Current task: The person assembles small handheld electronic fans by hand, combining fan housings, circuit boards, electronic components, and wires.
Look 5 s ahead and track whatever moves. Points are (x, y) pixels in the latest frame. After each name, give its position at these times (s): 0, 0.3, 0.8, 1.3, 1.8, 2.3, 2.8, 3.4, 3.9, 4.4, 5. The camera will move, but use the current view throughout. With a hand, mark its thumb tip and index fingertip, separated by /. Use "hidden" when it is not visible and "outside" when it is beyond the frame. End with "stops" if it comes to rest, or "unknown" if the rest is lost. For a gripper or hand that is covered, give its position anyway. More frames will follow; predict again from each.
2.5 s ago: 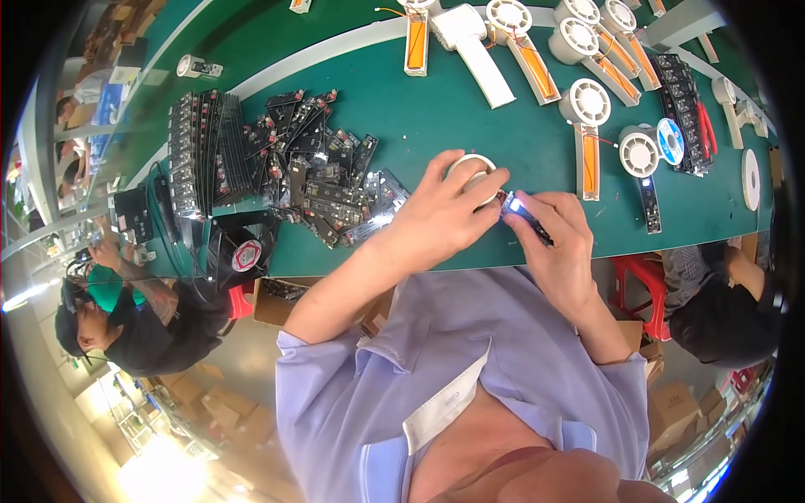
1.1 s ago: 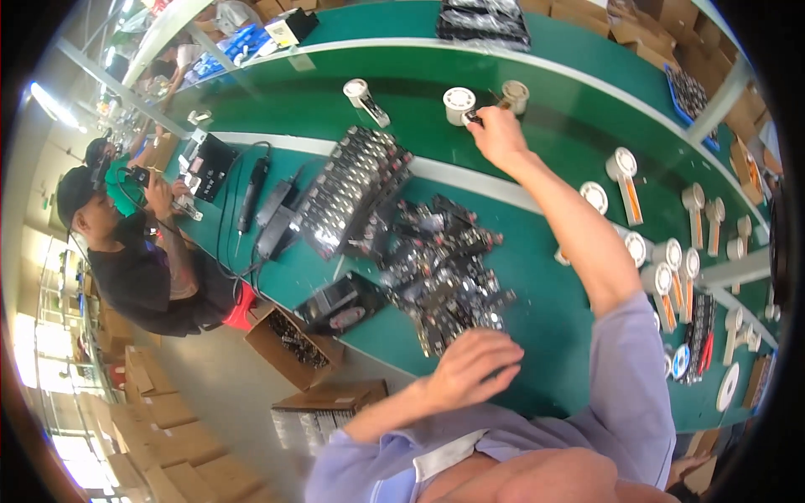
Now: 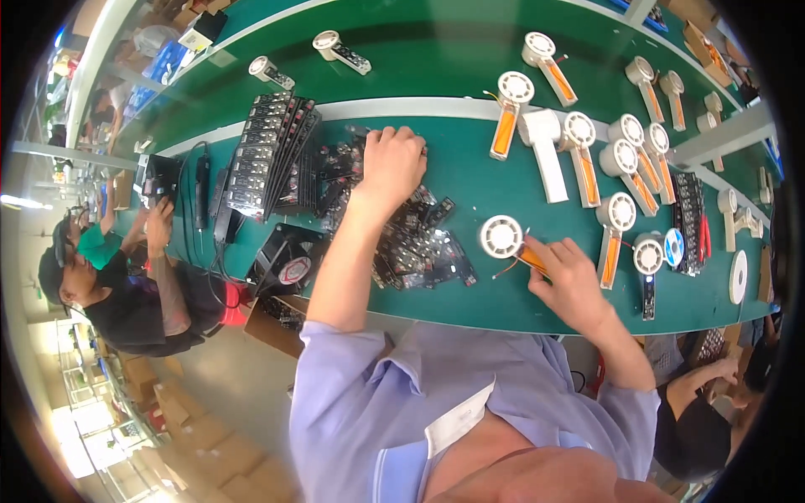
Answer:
white handheld fan housing: (516, 244) (522, 250) (525, 250) (530, 249) (542, 252) stops
black circuit board: hidden (398, 111) (559, 257) (555, 260) (563, 275) (563, 279) (561, 279) (557, 277) (560, 273) (556, 270) hidden
left hand: (417, 150)/(416, 140) (393, 129)/(391, 113) (482, 264)/(512, 249) (526, 271)/(535, 259) (529, 268)/(534, 260) (530, 264)/(535, 259) (532, 266)/(537, 260) (529, 265)/(534, 255) (522, 262)/(536, 251) (533, 260)/(532, 253) (529, 261)/(534, 255)
right hand: (536, 266)/(529, 232) (545, 276)/(552, 246) (560, 263)/(547, 246) (551, 264)/(549, 248) (547, 271)/(553, 255) (548, 273)/(555, 256) (546, 272)/(553, 255) (542, 273)/(549, 259) (546, 262)/(552, 246) stops

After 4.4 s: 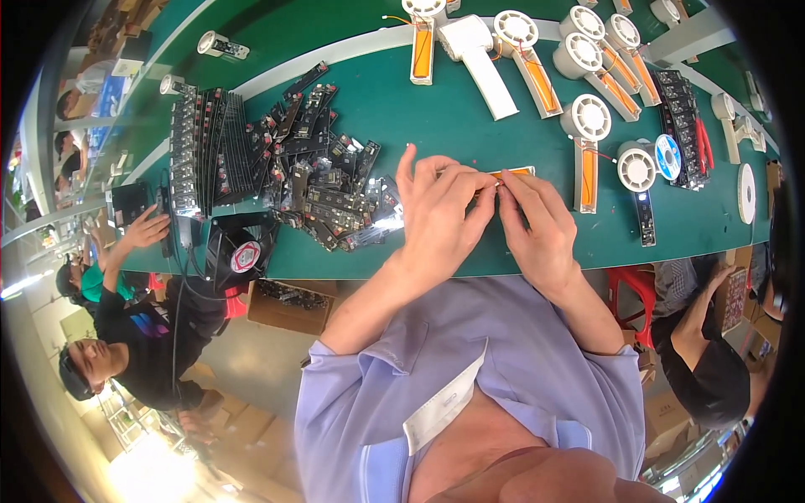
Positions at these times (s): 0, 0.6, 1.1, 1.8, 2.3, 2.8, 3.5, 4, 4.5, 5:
white handheld fan housing: (496, 175) (492, 175) (489, 174) (460, 187) (327, 64) (250, 35) stops
white handheld fan housing: outside outside outside outside outside outside outside (464, 193) (487, 180) (496, 200)
black circuit board: (516, 201) hidden hidden (476, 187) (381, 63) (266, 32) stops
black circuit board: hidden hidden hidden hidden hidden hidden (338, 98) (451, 183) (532, 186) (539, 206)
left hand: (491, 192)/(487, 184) (487, 194)/(490, 186) (486, 195)/(490, 187) (470, 198)/(475, 156) (393, 184)/(367, 152) (332, 85)/(315, 71) (319, 84)/(317, 66) (427, 183)/(415, 143) (474, 223)/(489, 218) (504, 202)/(508, 194)
right hand: (503, 193)/(504, 171) (504, 194)/(504, 172) (502, 197)/(501, 175) (492, 198)/(481, 174) (412, 81)/(401, 59) (320, 20)/outside outside (498, 190)/(494, 147) (521, 188)/(516, 168) (527, 205)/(528, 183)

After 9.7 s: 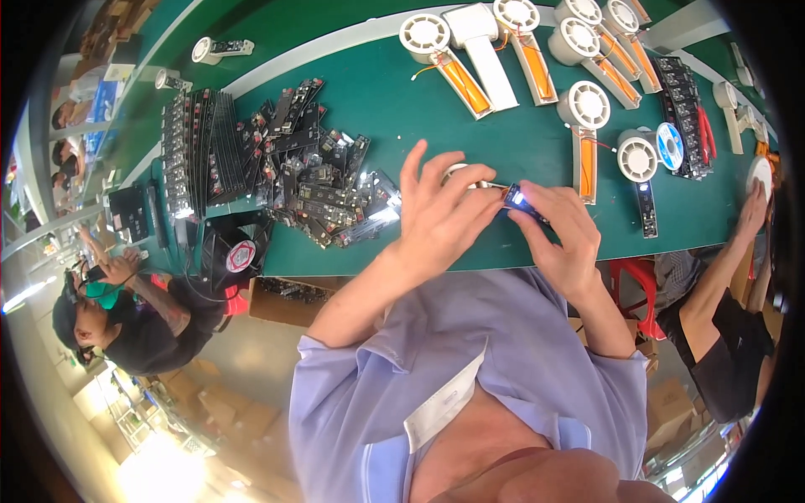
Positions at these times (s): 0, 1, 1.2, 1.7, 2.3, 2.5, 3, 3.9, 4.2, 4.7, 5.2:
white handheld fan housing: (475, 181) (454, 215) (299, 63) (244, 21) (208, 40) stops
white handheld fan housing: hidden outside outside outside (381, 0) (462, 196) (452, 208) (452, 208) (452, 208) (485, 205) (482, 203)
black circuit board: (527, 207) (478, 217) (340, 65) (253, 20) (220, 40) stops
black circuit board: hidden hidden hidden hidden hidden hidden (412, 132) (493, 87) (512, 188) (517, 182) (516, 175)
black circuit board: hidden hidden hidden hidden hidden hidden (393, 119) (401, 142) hidden hidden hidden
left hand: (489, 200)/(493, 193) (481, 209)/(493, 171) (418, 209)/(395, 191) (391, 191)/(377, 171) (323, 94)/(315, 88) (322, 76)/(315, 64) (362, 117)/(365, 102) (377, 136)/(365, 118) (417, 208)/(428, 193) (488, 203)/(494, 174) (477, 206)/(489, 190)
right hand: (520, 212)/(524, 185) (512, 215)/(503, 189) (398, 67)/(385, 48) (264, 30)/(265, 17) (431, 35)/(429, 21) (498, 213)/(493, 185) (443, 148)/(429, 111) (496, 98)/(488, 60) (513, 192)/(507, 178) (515, 188)/(508, 172) (516, 181)/(508, 166)

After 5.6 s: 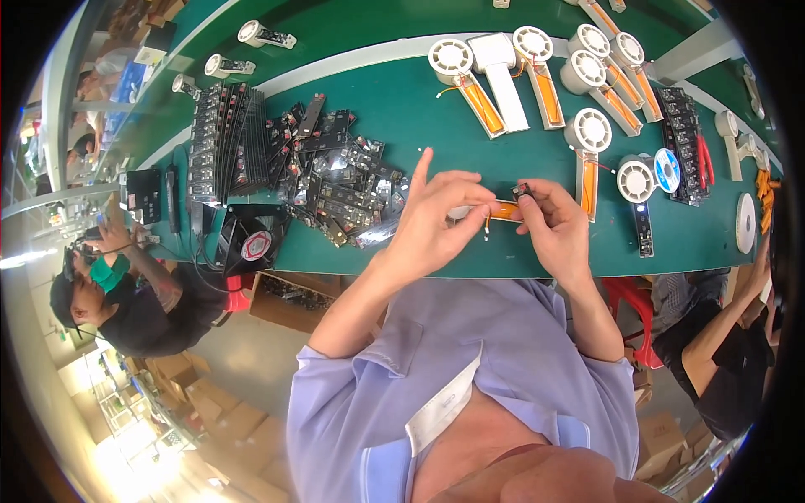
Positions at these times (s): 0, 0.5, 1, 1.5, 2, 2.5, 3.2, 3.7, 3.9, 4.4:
white handheld fan housing: (491, 210) (496, 204) (501, 212) (495, 208) (488, 205) (482, 202) (499, 202) (507, 197) stops
black circuit board: (523, 192) (524, 191) (534, 220) (532, 225) (528, 218) (539, 216) (534, 230) (531, 233) (529, 232) (532, 227)
left hand: (480, 216)/(491, 205) (490, 226)/(495, 220) (495, 210)/(498, 206) (496, 210)/(502, 206) (497, 206)/(503, 201) (475, 231)/(494, 222) (495, 225)/(498, 216) (498, 217)/(501, 212) stops
right hand: (523, 198)/(517, 184) (522, 198)/(517, 185) (519, 216)/(523, 197) (516, 218)/(521, 198) (515, 214)/(519, 196) (525, 208)/(529, 193) (521, 219)/(520, 197) stops

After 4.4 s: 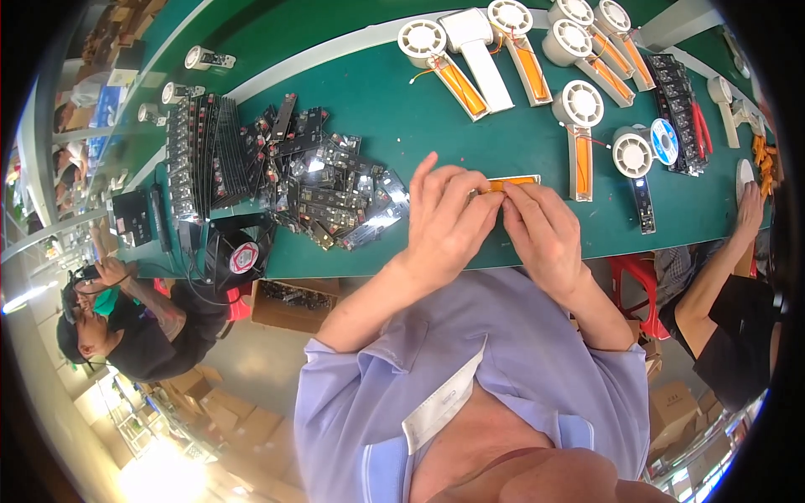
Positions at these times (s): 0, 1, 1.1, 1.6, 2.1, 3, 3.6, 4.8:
white handheld fan housing: (496, 185) (481, 185) (479, 184) (468, 193) (294, 50) (234, 38) stops
white handheld fan housing: hidden hidden hidden outside outside outside (445, 142) (475, 194)
black circuit board: (526, 215) (532, 203) (521, 203) (483, 190) (321, 41) (243, 39) stops
black circuit board: hidden hidden hidden hidden hidden (287, 99) (457, 155) (513, 196)
left hand: (490, 206)/(495, 198) (487, 203)/(486, 194) (485, 199)/(488, 183) (477, 203)/(479, 180) (340, 130)/(325, 113) (294, 109)/(282, 100) (451, 174)/(436, 134) (476, 189)/(476, 184)
right hand: (510, 205)/(510, 181) (524, 211)/(523, 186) (519, 209)/(518, 186) (510, 205)/(491, 187) (365, 50)/(352, 31) outside (462, 184)/(456, 139) (499, 190)/(499, 168)

